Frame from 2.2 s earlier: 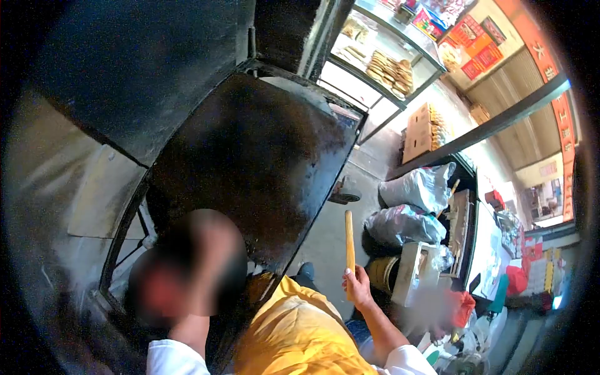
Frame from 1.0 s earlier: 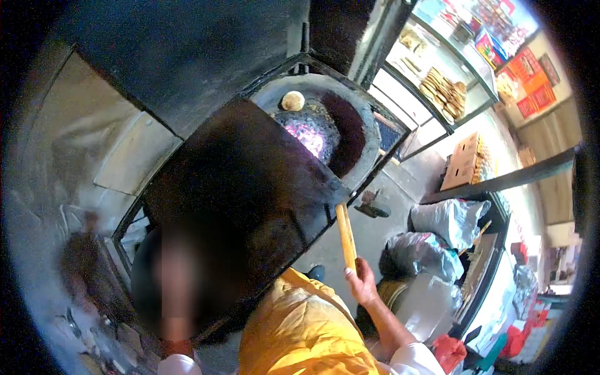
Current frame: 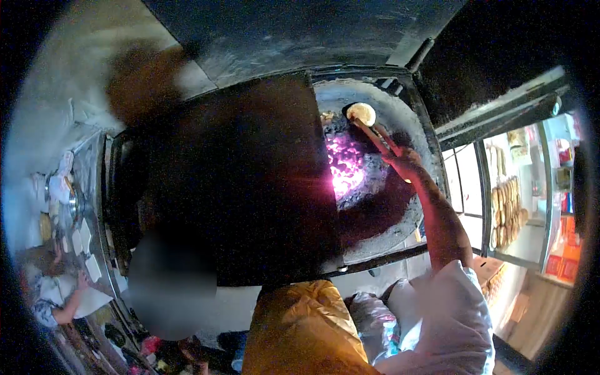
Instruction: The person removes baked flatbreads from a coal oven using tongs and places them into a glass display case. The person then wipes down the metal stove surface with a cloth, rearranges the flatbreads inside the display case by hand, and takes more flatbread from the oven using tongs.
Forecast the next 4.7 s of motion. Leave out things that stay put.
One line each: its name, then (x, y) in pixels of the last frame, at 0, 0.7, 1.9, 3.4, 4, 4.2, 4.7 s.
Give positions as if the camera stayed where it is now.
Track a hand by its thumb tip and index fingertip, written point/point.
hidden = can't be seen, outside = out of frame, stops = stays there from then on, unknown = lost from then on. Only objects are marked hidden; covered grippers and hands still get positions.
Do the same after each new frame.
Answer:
bamboo tongs: (378, 140) (403, 135) hidden (343, 325) (323, 369) (347, 368) (438, 366)
black metal griddle plate: (239, 183) (239, 183) (243, 181) (347, 155) stops
small round flatbread: (361, 114) (380, 133) (376, 125) hidden hidden hidden hidden
left hand: (193, 330)/(193, 326) (223, 332)/(225, 330) (144, 203)/(142, 198) (302, 267)/(306, 255) (263, 322)/(268, 315) (296, 334)/(299, 328) (391, 333)/(392, 325)
right hand: (383, 159)/(387, 143) (420, 147)/(426, 135) (402, 333)/(408, 334) (342, 345)/(344, 338) outside outside outside/(426, 370)

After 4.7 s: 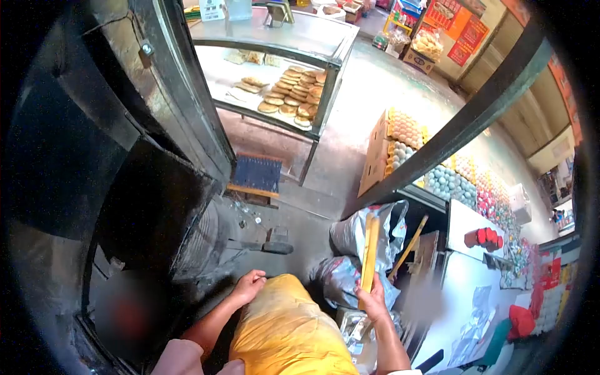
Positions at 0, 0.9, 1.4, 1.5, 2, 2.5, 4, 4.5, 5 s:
bamboo tongs: (369, 255) (353, 26) (342, 18) (342, 17) (344, 17) (346, 21) (349, 20) (353, 17) (356, 17)
round golden flatbread: (268, 108) (268, 108) (268, 108) (270, 107) (273, 99) stops
left hand: (264, 280)/(264, 274) (258, 100)/(256, 106) (269, 107)/(261, 100) (271, 107)/(262, 98) (275, 99)/(266, 94) (276, 97)/(264, 89) (296, 93)/(295, 92) (282, 108)/(284, 112) (282, 78)/(276, 76)
right hand: (354, 290)/(363, 271) (342, 33)/(357, 35) (330, 24)/(346, 29) (329, 22)/(346, 29) (330, 22)/(347, 28) (332, 21)/(354, 33) (334, 25)/(356, 35) (338, 23)/(355, 35) (340, 26)/(357, 36)

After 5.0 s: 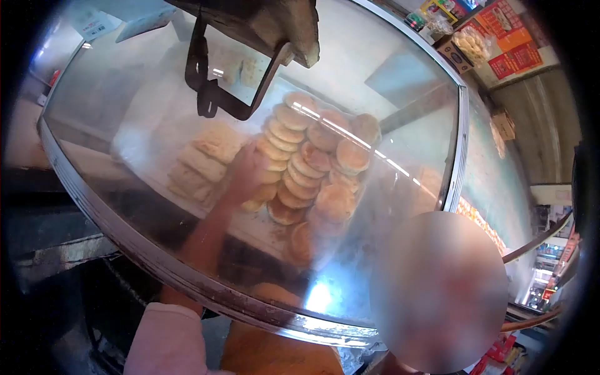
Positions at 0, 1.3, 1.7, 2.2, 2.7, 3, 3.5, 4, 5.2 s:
bamboo tongs: (530, 246) (500, 271) (513, 258) (512, 262) (509, 238) (517, 253) (523, 262) (515, 236) (516, 235)
left hand: (266, 159)/(255, 141) (235, 157)/(235, 134) (221, 174)/(222, 156) (232, 173)/(230, 150) (190, 189)/(170, 175) (184, 186)/(159, 175) (190, 186)/(170, 174) (261, 297)/(256, 286) (290, 358)/(283, 349)
right hand: (470, 328)/(484, 246) (473, 334)/(488, 250) (469, 325)/(474, 252) (459, 336)/(482, 258) (476, 276)/(465, 267) (472, 291)/(465, 258) (465, 328)/(474, 262) (441, 290)/(450, 243) (431, 318)/(478, 261)

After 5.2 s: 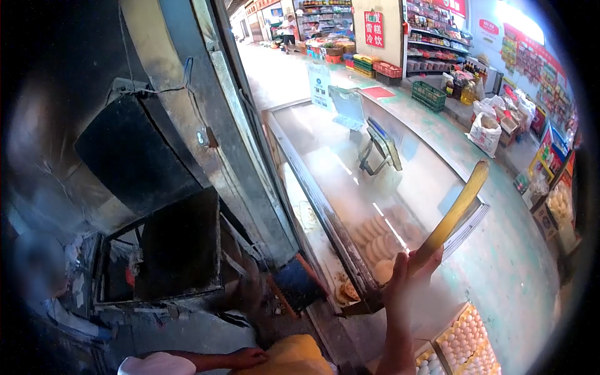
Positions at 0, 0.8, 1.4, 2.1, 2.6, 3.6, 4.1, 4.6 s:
left hand: (267, 360)/(268, 354) (344, 198)/(347, 177) (353, 190)/(353, 167) stops

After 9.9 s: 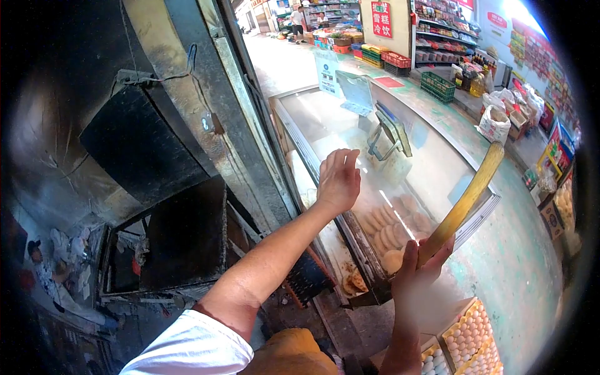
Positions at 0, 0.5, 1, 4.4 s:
bamboo tongs: (466, 202) (464, 202) (445, 192) (454, 210)
right hand: (413, 243)/(447, 230) (415, 243)/(446, 228) (406, 236)/(451, 222) (425, 239)/(443, 223)

